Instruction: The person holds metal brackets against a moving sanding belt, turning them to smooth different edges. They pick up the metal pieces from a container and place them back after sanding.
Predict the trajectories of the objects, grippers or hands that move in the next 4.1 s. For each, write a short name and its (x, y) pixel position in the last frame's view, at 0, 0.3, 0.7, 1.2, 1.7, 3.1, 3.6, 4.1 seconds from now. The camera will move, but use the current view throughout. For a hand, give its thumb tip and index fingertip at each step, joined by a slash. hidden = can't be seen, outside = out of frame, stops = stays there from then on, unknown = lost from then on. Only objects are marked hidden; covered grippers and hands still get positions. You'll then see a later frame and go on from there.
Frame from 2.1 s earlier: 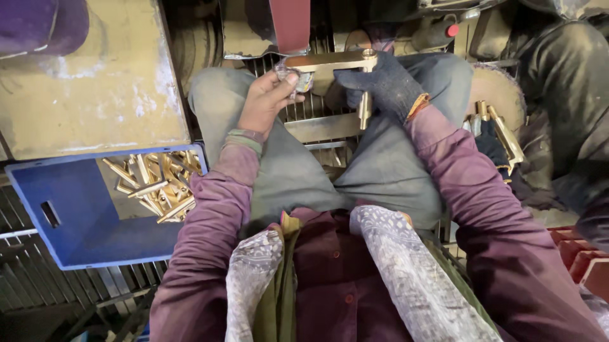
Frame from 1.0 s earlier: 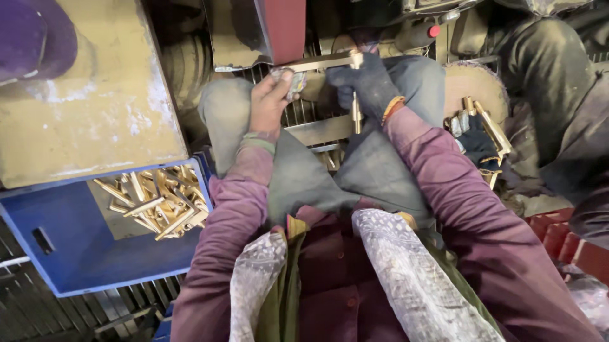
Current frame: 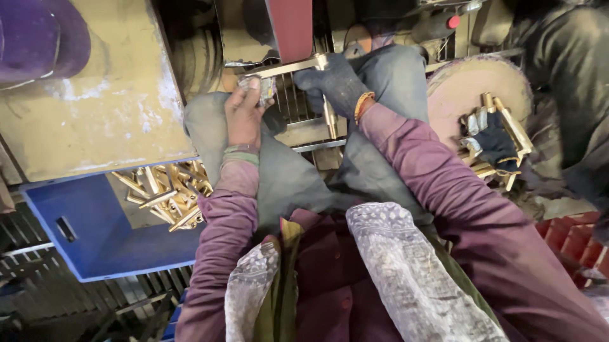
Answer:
brass L-shaped handle: (295, 66) (332, 61) (304, 63) (302, 65) (324, 60) (301, 65) (324, 59) (332, 59)
small gray cloth pad: (263, 87) (297, 82) (270, 84) (271, 87) (290, 80) (270, 87) (289, 79) (297, 80)
left hand: (254, 83)/(261, 78) (290, 75)/(298, 71) (263, 79)/(269, 75) (262, 81)/(269, 76) (281, 76)/(288, 72) (261, 81)/(268, 78) (281, 74)/(288, 70) (290, 72)/(298, 68)
right hand: (300, 80)/(305, 81) (332, 74)/(344, 77) (309, 77)/(313, 78) (309, 79)/(312, 80) (325, 74)/(327, 75) (307, 80)/(312, 81) (326, 72)/(327, 74) (333, 71)/(338, 74)

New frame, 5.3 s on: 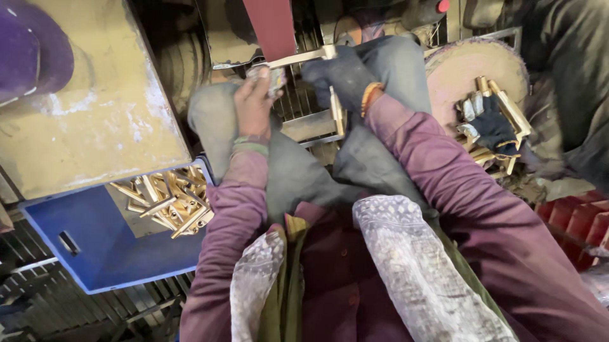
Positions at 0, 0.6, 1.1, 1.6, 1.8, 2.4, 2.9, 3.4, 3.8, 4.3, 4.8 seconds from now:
brass L-shaped handle: (303, 57) (342, 147) (338, 157) (334, 148) (327, 150) (315, 139) (297, 92) (295, 73) (288, 73) (281, 68) (285, 75)
small gray cloth pad: (271, 79) (289, 164) (283, 178) (273, 165) (273, 161) (273, 133) (274, 91) (277, 83) (270, 86) (270, 82) (275, 79)
left hand: (263, 73)/(272, 70) (304, 178)/(302, 149) (302, 191)/(301, 163) (293, 177)/(290, 149) (280, 166)/(285, 149) (270, 126)/(281, 123) (269, 78)/(280, 75) (268, 70)/(277, 70) (263, 73)/(271, 75) (261, 70)/(269, 69) (265, 61)/(272, 58)
right hand: (307, 73)/(312, 75) (359, 140)/(360, 122) (360, 144)/(354, 125) (357, 145)/(352, 124) (353, 156)/(347, 135) (351, 139)/(342, 121) (326, 91)/(332, 82) (319, 71)/(322, 62) (311, 71)/(314, 60) (302, 68)/(302, 59) (311, 82)/(312, 72)

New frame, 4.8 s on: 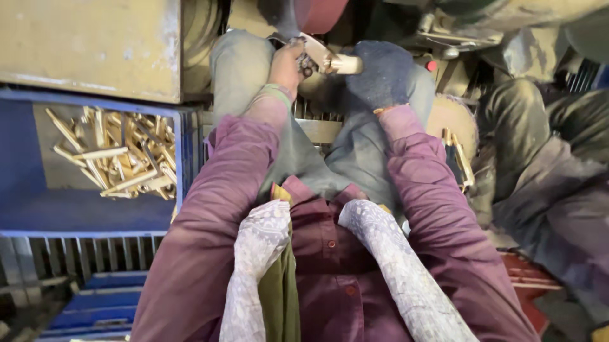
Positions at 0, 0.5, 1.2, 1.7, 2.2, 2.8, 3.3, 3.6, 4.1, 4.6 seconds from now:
brass L-shaped handle: (322, 57) (323, 130) (199, 129) hidden hidden hidden hidden hidden hidden hidden
brass L-shaped handle: (463, 161) (463, 161) (463, 161) (463, 161) (463, 161) (463, 161) (465, 144) (461, 142) (478, 186) (432, 144)
small gray cloth pad: (304, 61) (318, 80) hidden hidden (260, 92) (335, 102) (328, 93) (327, 99) (351, 98) (376, 123)
loose dark work glove with gray fingertips: (453, 163) (453, 163) (453, 163) (453, 163) (445, 162) (435, 141) (426, 133) stops
left hand: (301, 41)/(308, 40) (310, 87)/(326, 71) (297, 110)/(300, 91) (239, 94)/(237, 78) (251, 83)/(252, 77) (340, 100)/(337, 99) (333, 93)/(328, 93) (333, 99)/(329, 97) (354, 93)/(354, 93) (373, 126)/(380, 112)
right hand: (351, 67)/(356, 58) (360, 148)/(357, 143) (447, 125)/(458, 119) (452, 192)/(463, 191) (447, 171)/(451, 168) (431, 156)/(439, 153) (468, 155)/(476, 150) (472, 155)/(470, 153) (474, 197)/(495, 195) (477, 136)/(499, 113)

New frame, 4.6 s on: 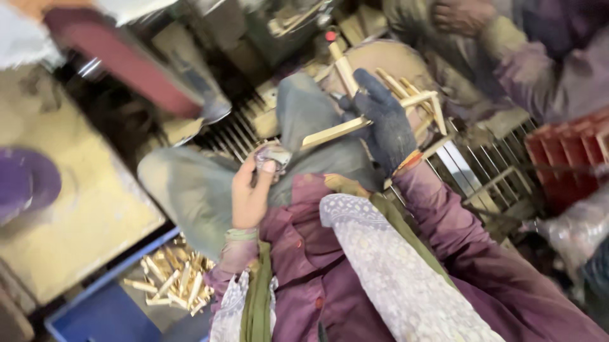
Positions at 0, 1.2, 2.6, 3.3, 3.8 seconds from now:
brass L-shaped handle: (341, 130) (228, 142) (205, 109) (208, 111) (246, 152)
small gray cloth pad: (273, 158) (180, 169) (166, 136) (195, 134) (194, 168)
left hand: (269, 163)/(272, 147) (184, 171)/(180, 152) (163, 131)/(171, 128) (178, 125)/(189, 124) (205, 174)/(199, 152)
right hand: (355, 105)/(359, 72) (243, 143)/(234, 126) (217, 119)/(225, 111) (204, 128)/(212, 116) (266, 145)/(253, 126)

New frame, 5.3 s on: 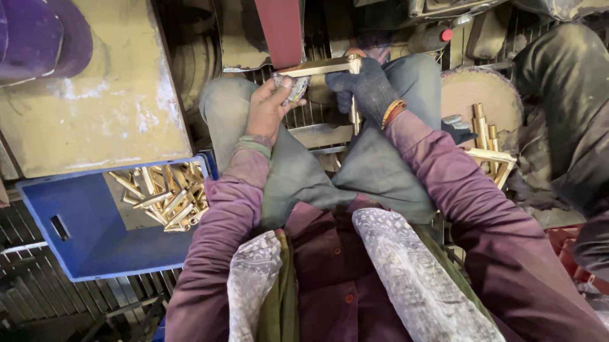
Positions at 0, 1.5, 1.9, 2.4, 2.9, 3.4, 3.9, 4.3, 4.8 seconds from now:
brass L-shaped handle: (325, 67) (323, 59) (308, 61) (322, 64) (310, 60) (302, 69) (310, 67) (321, 62) (314, 64)
small gray cloth pad: (293, 87) (291, 81) (277, 83) (289, 86) (283, 81) (279, 87) (281, 89) (289, 80) (286, 83)
left hand: (288, 81)/(296, 73) (282, 72)/(291, 68) (269, 76)/(276, 71) (282, 77)/(290, 73) (275, 73)/(280, 69) (271, 77)/(275, 73) (280, 94)/(274, 78) (280, 72)/(289, 71) (278, 75)/(286, 72)
right hand: (330, 79)/(337, 78) (327, 71)/(335, 68) (317, 71)/(324, 73) (331, 75)/(332, 77) (324, 78)/(324, 84) (323, 83)/(324, 91) (322, 76)/(324, 80) (325, 79)/(330, 82) (320, 79)/(323, 81)

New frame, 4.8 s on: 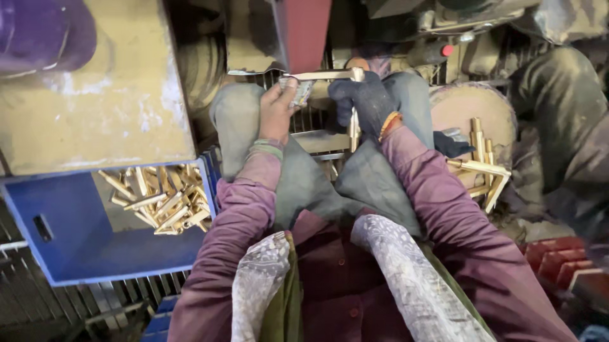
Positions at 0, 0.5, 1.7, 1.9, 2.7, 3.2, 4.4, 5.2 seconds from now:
brass L-shaped handle: (329, 75) (321, 74) (330, 70) (344, 79) (336, 184) (343, 143) (323, 68) (335, 62)
small gray cloth pad: (299, 91) (293, 92) (299, 87) (312, 91) (297, 150) (289, 132) (291, 82) (305, 78)
left hand: (292, 83)/(299, 81) (283, 82)/(292, 80) (291, 77)/(299, 74) (304, 78)/(315, 76) (300, 167)/(320, 139) (292, 143)/(302, 119) (281, 70)/(289, 68) (293, 67)/(301, 64)
right hand: (335, 91)/(339, 92) (323, 87)/(327, 90) (336, 86)/(343, 89) (345, 97)/(348, 97) (331, 235)/(330, 207) (356, 165)/(360, 140) (325, 76)/(328, 82) (335, 75)/(332, 73)

